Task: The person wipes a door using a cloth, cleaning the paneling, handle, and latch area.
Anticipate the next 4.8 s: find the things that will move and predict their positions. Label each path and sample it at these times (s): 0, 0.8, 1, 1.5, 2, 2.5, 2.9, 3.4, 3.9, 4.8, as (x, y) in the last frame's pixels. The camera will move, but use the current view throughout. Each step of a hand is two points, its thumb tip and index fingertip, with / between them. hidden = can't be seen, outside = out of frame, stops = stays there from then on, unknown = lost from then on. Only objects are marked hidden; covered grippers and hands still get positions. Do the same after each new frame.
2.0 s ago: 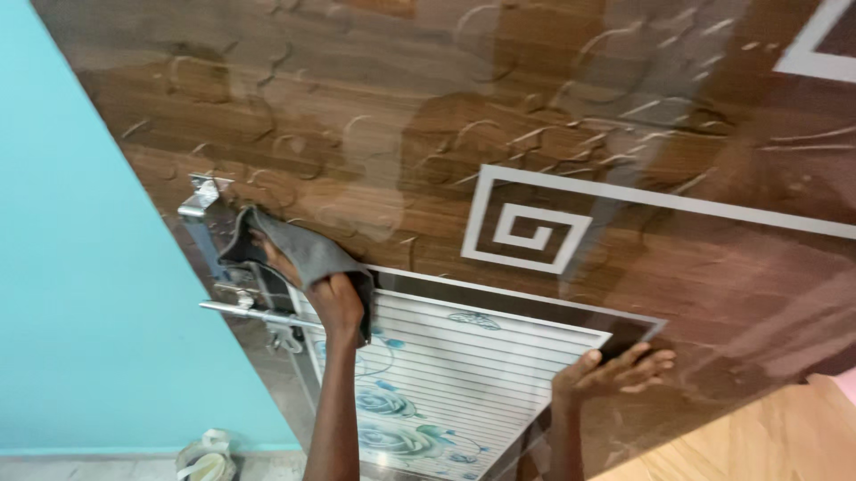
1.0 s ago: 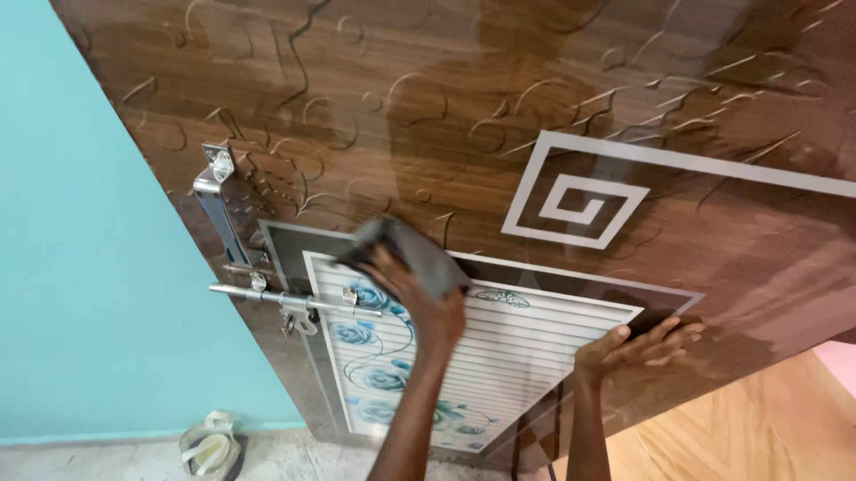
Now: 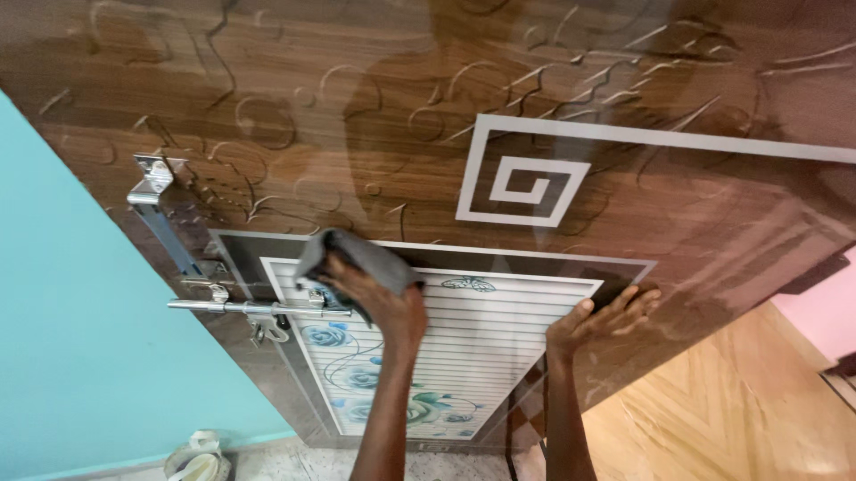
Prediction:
grey cleaning cloth: (358, 263) (324, 256) (368, 263) (385, 255) (292, 284) (408, 278) (363, 274) (322, 287) (460, 288) (474, 291)
left hand: (397, 261)/(325, 258) (369, 272)/(321, 232) (428, 269)/(364, 239) (425, 275)/(409, 233) (318, 290)/(246, 266) (452, 286)/(401, 251) (412, 288)/(355, 248) (352, 292)/(281, 273) (489, 319)/(468, 271) (497, 315)/(502, 279)

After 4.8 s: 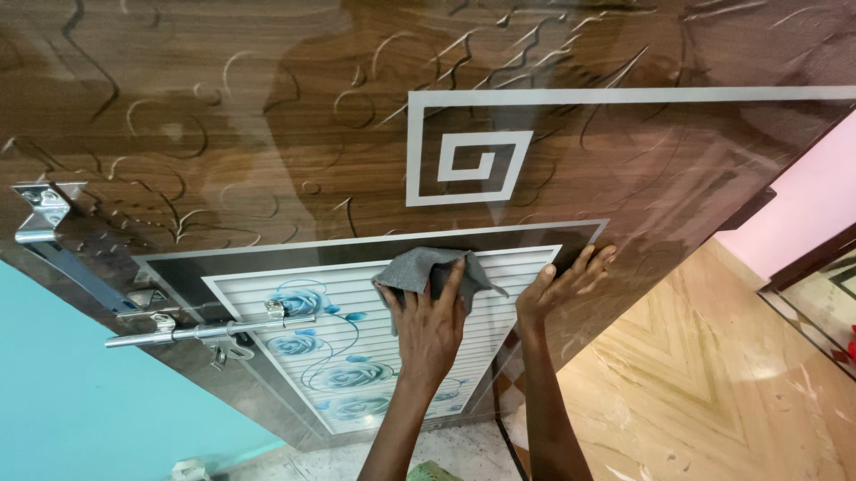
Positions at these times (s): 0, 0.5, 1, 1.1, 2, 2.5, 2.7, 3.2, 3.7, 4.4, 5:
grey cleaning cloth: (432, 275) (425, 272) (453, 283) (447, 279) (531, 268) (510, 265) (542, 257) (513, 255) (504, 257) (512, 261) (571, 253)
left hand: (459, 296)/(458, 259) (440, 301)/(450, 259) (393, 301)/(353, 248) (392, 302)/(353, 249) (393, 303)/(352, 249) (392, 302)/(348, 249) (391, 302)/(350, 248) (313, 267)/(257, 243) (309, 272)/(263, 240) stops
right hand: (553, 265)/(593, 246) (458, 302)/(453, 287) (412, 293)/(427, 259) (416, 290)/(425, 259) (510, 267)/(555, 238) (483, 282)/(519, 239) (513, 250)/(567, 227) (492, 250)/(539, 224) (462, 257)/(522, 218) (481, 258)/(534, 227) (548, 257)/(611, 217)

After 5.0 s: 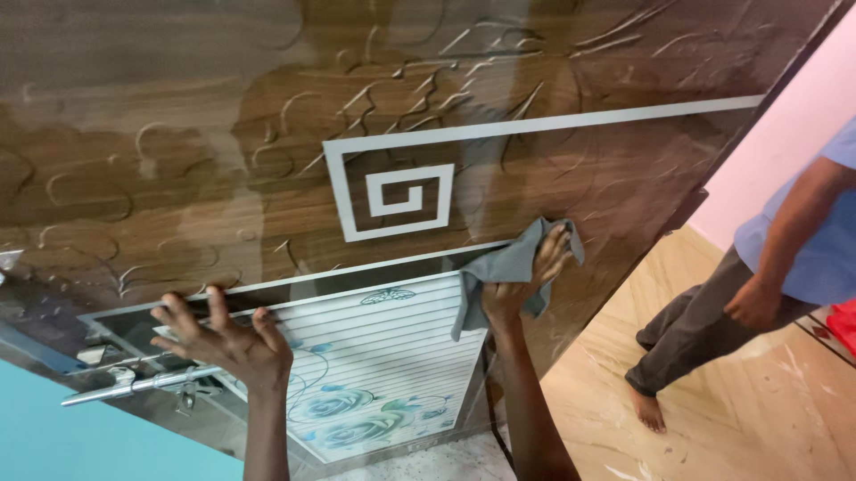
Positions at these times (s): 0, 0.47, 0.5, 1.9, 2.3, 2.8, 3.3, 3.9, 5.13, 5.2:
grey cleaning cloth: (514, 267) (499, 253) (506, 253) (582, 215) (577, 220) (490, 219) (354, 248) (490, 231) (150, 296) (153, 293)
left hand: (261, 309)/(214, 285) (265, 304)/(198, 294) (264, 304)/(194, 295) (211, 309)/(129, 302) (189, 311)/(102, 312) (191, 321)/(112, 318) (188, 336)/(122, 318) (190, 347)/(144, 319) (211, 364)/(145, 340) (208, 364)/(150, 336)
right hand: (492, 273)/(546, 230) (467, 251)/(501, 214) (475, 247)/(514, 210) (553, 203)/(597, 164) (550, 199)/(601, 166) (452, 209)/(496, 164) (304, 254)/(320, 197) (463, 218)/(530, 182) (98, 309)/(38, 274) (94, 315)/(39, 277)

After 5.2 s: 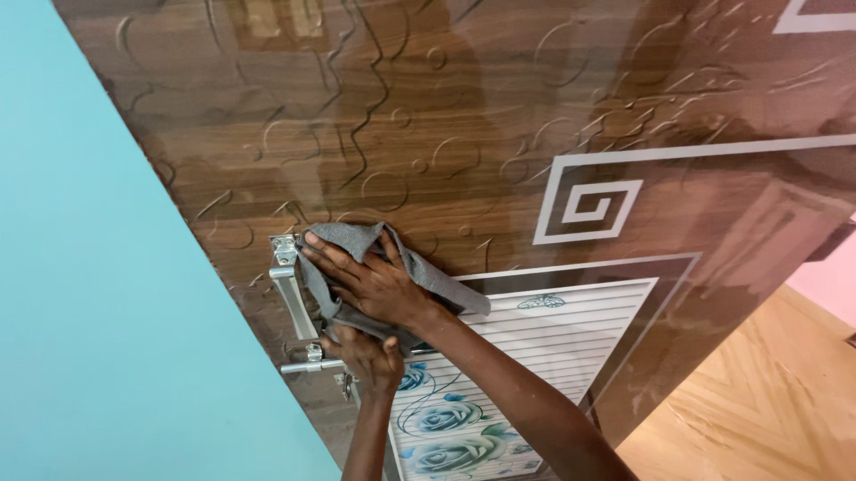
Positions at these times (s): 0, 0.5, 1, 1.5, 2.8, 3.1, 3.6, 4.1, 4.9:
grey cleaning cloth: (370, 275) (447, 256) (571, 242) (652, 229) (774, 214) (684, 210) (615, 179) (837, 163) (670, 149)
left hand: (390, 342)/(349, 315) (386, 338)/(347, 309) (385, 328)/(351, 304) (392, 301)/(349, 285) (406, 286)/(360, 273) (403, 292)/(360, 274) (400, 293)/(355, 279) (416, 295)/(377, 274) (422, 299)/(384, 272)
right hand: (329, 289)/(309, 254) (403, 269)/(409, 219) (529, 236)/(567, 189) (617, 221)/(660, 183) (736, 201)/(808, 172) (635, 202)/(701, 162) (567, 185)/(606, 123) (808, 137)/outside (614, 151)/(687, 90)

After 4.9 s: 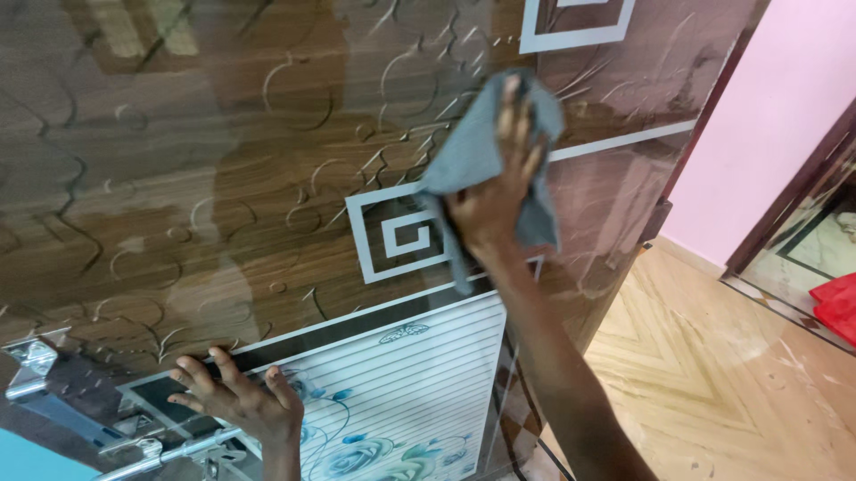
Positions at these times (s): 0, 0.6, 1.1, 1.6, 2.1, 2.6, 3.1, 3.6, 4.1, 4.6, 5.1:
grey cleaning cloth: (492, 167) (332, 262) (246, 282) (359, 261) (68, 303) (266, 250) (197, 213) outside (194, 379) (193, 402) (106, 478)
left hand: (268, 369)/(213, 348) (340, 334)/(294, 278) (298, 259)/(277, 245) (385, 262)/(362, 219) (129, 273)/(56, 250) (288, 261)/(269, 247) (252, 213)/(203, 159) (51, 318)/outside (239, 383)/(204, 367) (243, 416)/(205, 392) outside/(45, 476)
right hand: (439, 175)/(496, 103) (296, 292)/(310, 229) (462, 260)/(486, 221) (460, 256)/(482, 214) (462, 254)/(483, 212) (464, 252)/(486, 212) (462, 252)/(484, 213) (462, 250)/(485, 206) (465, 246)/(488, 205) (221, 462)/(205, 413) (111, 462)/(100, 394)

